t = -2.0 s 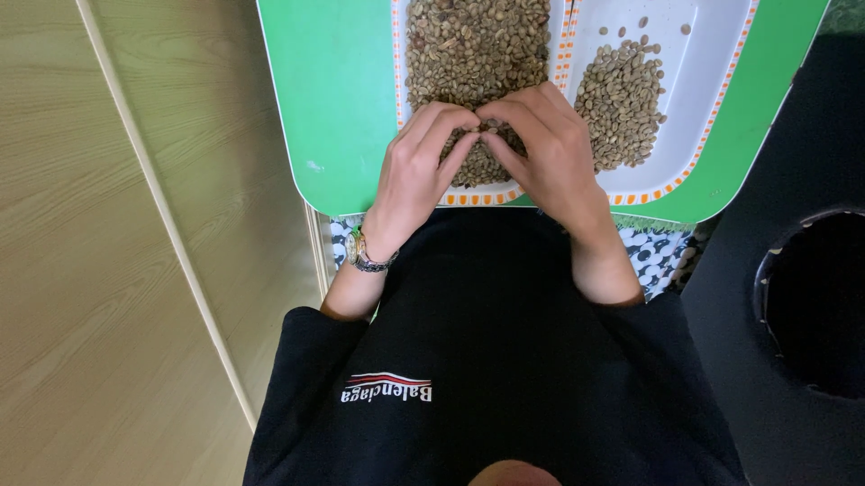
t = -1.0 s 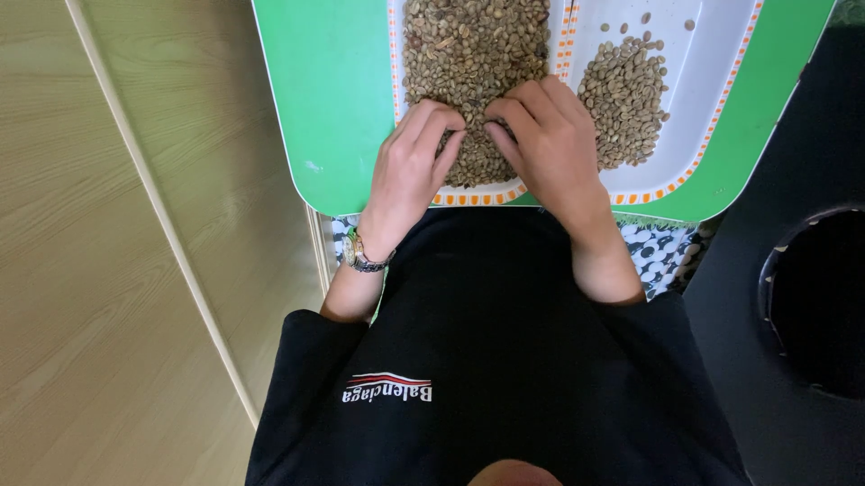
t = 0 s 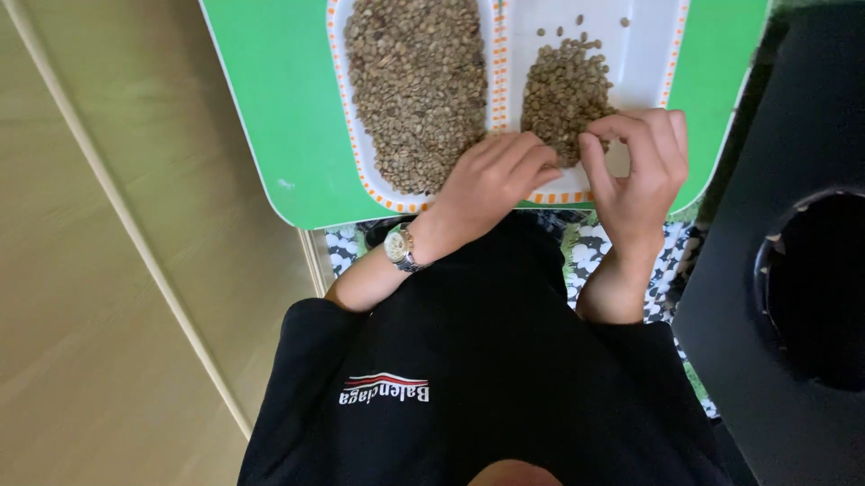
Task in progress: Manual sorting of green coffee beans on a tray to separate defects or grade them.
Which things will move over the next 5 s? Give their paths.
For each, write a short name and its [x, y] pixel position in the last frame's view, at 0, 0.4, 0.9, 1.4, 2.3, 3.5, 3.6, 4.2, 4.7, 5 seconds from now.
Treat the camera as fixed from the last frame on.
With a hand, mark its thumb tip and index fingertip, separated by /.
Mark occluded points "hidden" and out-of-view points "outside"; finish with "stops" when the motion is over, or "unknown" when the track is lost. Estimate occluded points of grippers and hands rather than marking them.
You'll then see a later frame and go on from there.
left hand: [566, 163]/[552, 158] [411, 133]/[414, 122] [448, 111]/[446, 109] [446, 116]/[447, 113] [528, 132]/[523, 128] [579, 133]/[566, 137] [579, 135]/[567, 136] [427, 138]/[416, 124] [434, 138]/[425, 130] [433, 143]/[429, 132]
right hand: [584, 125]/[591, 127] [446, 142]/[450, 138] [456, 113]/[461, 102] [455, 106]/[467, 103] [581, 105]/[589, 107] [602, 106]/[602, 112] [603, 107]/[605, 112] [553, 113]/[568, 102] [469, 121]/[473, 104] [466, 115]/[472, 102]

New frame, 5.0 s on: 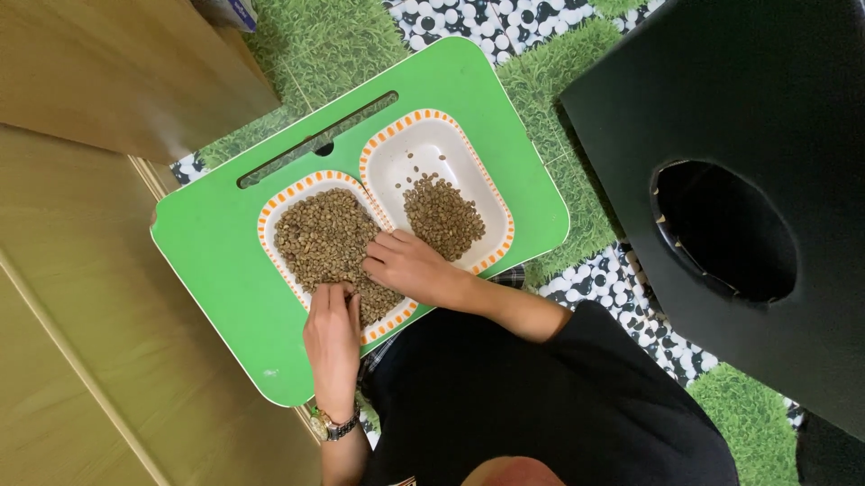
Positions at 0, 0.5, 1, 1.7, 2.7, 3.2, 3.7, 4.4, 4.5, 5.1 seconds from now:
left hand: [359, 301]/[352, 295] [357, 299]/[355, 292] [353, 296]/[355, 293] [357, 293]/[359, 290] [364, 294]/[358, 284] [363, 294]/[357, 283] [362, 295]/[356, 285] [369, 294]/[365, 288] [371, 293]/[366, 287] [389, 296]/[381, 287]
right hand: [372, 272]/[371, 263] [369, 271]/[371, 264] [369, 271]/[369, 265] [366, 273]/[367, 270] [366, 282]/[368, 277] [364, 281]/[367, 276] [365, 282]/[364, 278] [408, 256]/[423, 255] [419, 249]/[428, 246] [389, 288]/[391, 282]

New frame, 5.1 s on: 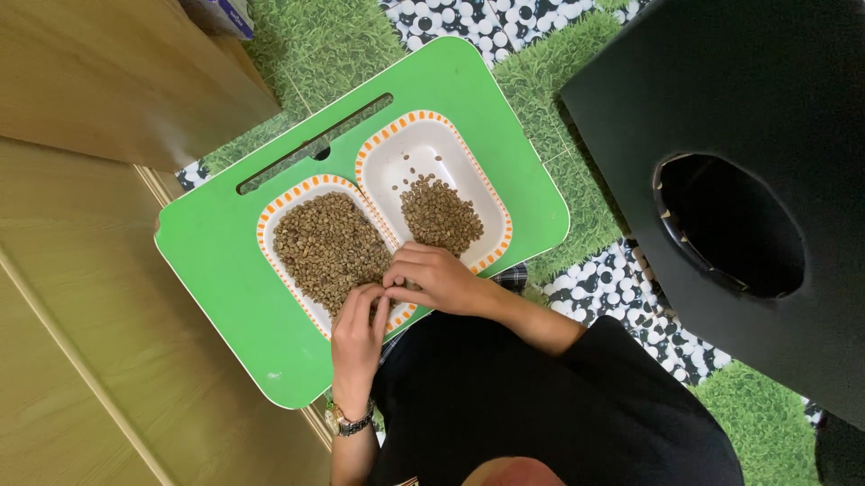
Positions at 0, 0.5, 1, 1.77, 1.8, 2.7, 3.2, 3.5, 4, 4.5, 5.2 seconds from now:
left hand: [389, 301]/[381, 292] [383, 299]/[379, 288] [389, 298]/[384, 290] [394, 295]/[386, 296] [395, 294]/[385, 296] [357, 298]/[355, 290] [355, 297]/[354, 297] [358, 299]/[357, 296] [355, 294]/[355, 297] [367, 293]/[369, 295] [368, 295]/[369, 296]
right hand: [388, 292]/[390, 286] [413, 260]/[418, 260] [441, 233]/[446, 229] [388, 293]/[397, 289] [388, 293]/[397, 289] [386, 281]/[387, 264] [380, 279]/[383, 273] [377, 281]/[384, 279] [369, 287]/[379, 282] [395, 265]/[395, 264] [445, 228]/[446, 230]

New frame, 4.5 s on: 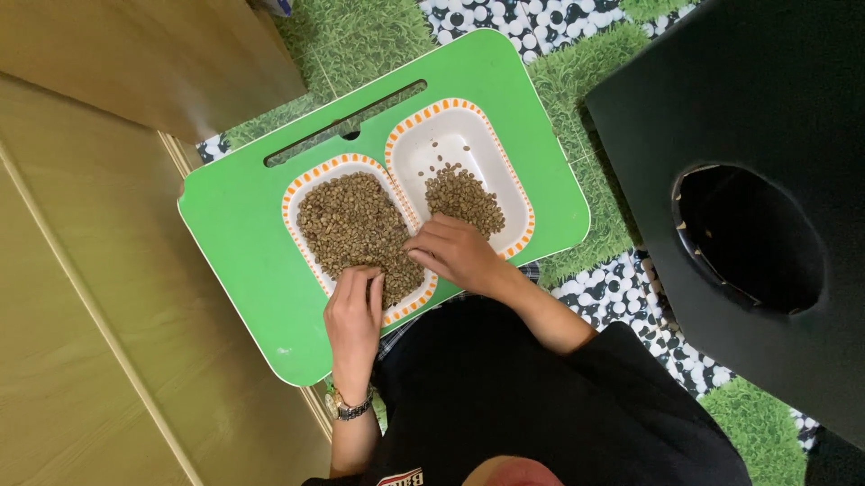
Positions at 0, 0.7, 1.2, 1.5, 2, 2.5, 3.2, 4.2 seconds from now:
green lap table: [387, 205] [387, 205] [387, 205] [387, 205] [387, 205] [387, 205] [387, 205] [367, 212]
left hand: [381, 275]/[382, 278] [381, 278]/[381, 279] [384, 291]/[379, 286] [346, 292]/[341, 290] [358, 314]/[357, 312] [352, 322]/[345, 321] [373, 258]/[381, 255] [211, 291]/[163, 286]
right hand: [411, 250]/[411, 250] [463, 218]/[464, 219] [454, 212]/[462, 205] [457, 215]/[468, 213] [457, 220]/[458, 215] [430, 277]/[428, 273] [382, 257]/[378, 249] [517, 111]/[523, 120]

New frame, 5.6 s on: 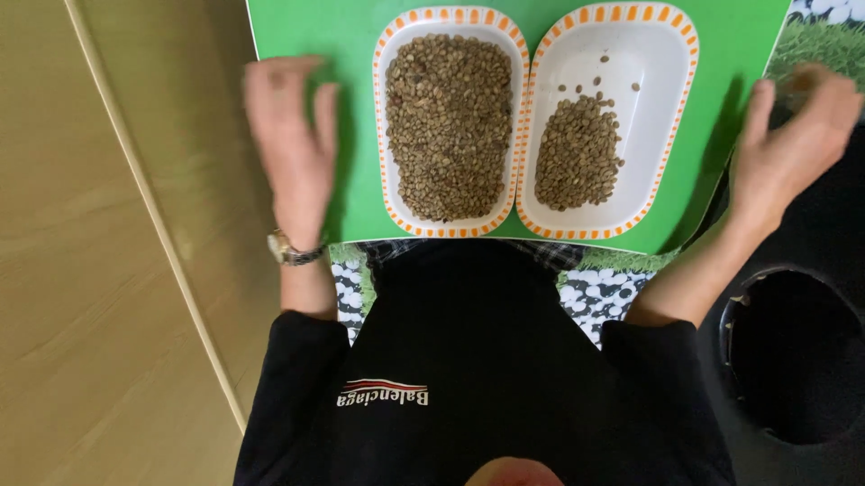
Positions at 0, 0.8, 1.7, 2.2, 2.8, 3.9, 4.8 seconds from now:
left hand: [332, 89]/[323, 62] [456, 92]/[469, 75] [575, 107]/[573, 111] [623, 119]/[617, 114] [456, 146]/[452, 147] [445, 156]/[447, 137] [449, 156]/[444, 147]
right hand: [770, 83]/[802, 66] [491, 82]/[491, 73] [643, 130]/[657, 128] [657, 134]/[668, 133] [520, 152]/[531, 141] [483, 151]/[476, 137] [473, 148]/[472, 137]

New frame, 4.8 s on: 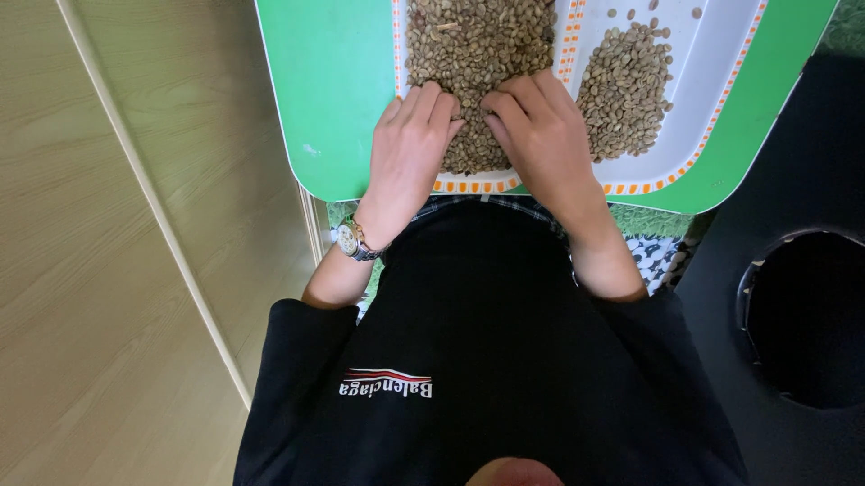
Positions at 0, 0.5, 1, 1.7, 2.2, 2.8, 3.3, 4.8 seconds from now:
left hand: [457, 121]/[452, 110] [458, 124]/[446, 119] [489, 120]/[486, 110] [615, 155]/[583, 158] [431, 125]/[438, 110] [442, 132]/[448, 110] [449, 134]/[454, 118] [583, 116]/[587, 116]
right hand: [487, 112]/[486, 100] [495, 111]/[498, 104] [663, 102]/[680, 98] [693, 112]/[711, 119] [598, 123]/[613, 111] [504, 136]/[511, 118] [552, 134]/[565, 120] [601, 121]/[604, 118]

